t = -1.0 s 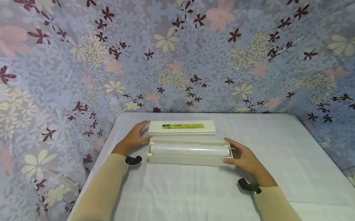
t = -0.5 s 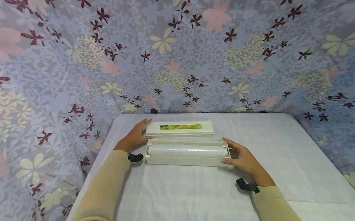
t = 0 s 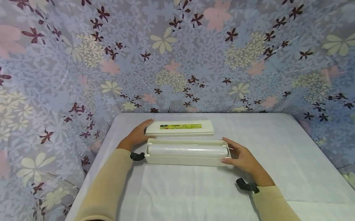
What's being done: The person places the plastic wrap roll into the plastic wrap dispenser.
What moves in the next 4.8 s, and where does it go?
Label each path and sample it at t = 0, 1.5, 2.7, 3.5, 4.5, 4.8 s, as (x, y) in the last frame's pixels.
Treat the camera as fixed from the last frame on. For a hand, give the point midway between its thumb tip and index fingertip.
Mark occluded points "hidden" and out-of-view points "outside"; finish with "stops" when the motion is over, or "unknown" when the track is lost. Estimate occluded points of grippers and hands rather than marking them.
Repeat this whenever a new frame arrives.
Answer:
white dispenser lid with green label: (180, 128) (181, 135) (178, 128) (181, 131) (188, 135) (189, 137)
left hand: (160, 128) (159, 138) (153, 132) (154, 135) (158, 137) (159, 139)
right hand: (225, 148) (232, 153) (231, 153) (231, 152) stops

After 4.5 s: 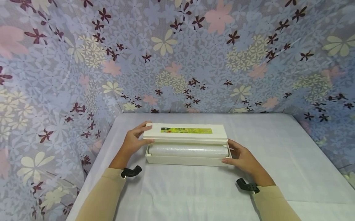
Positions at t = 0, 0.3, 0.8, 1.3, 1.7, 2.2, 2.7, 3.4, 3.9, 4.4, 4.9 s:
white dispenser lid with green label: (186, 131) (187, 134) (188, 137) (188, 139) (189, 140) (189, 142) (188, 145) (189, 149) stops
left hand: (157, 133) (158, 134) (158, 137) (158, 140) (158, 142) (158, 143) (158, 147) (159, 151) stops
right hand: (226, 148) (226, 148) (227, 149) (226, 150) (231, 142) (225, 143) (224, 147) stops

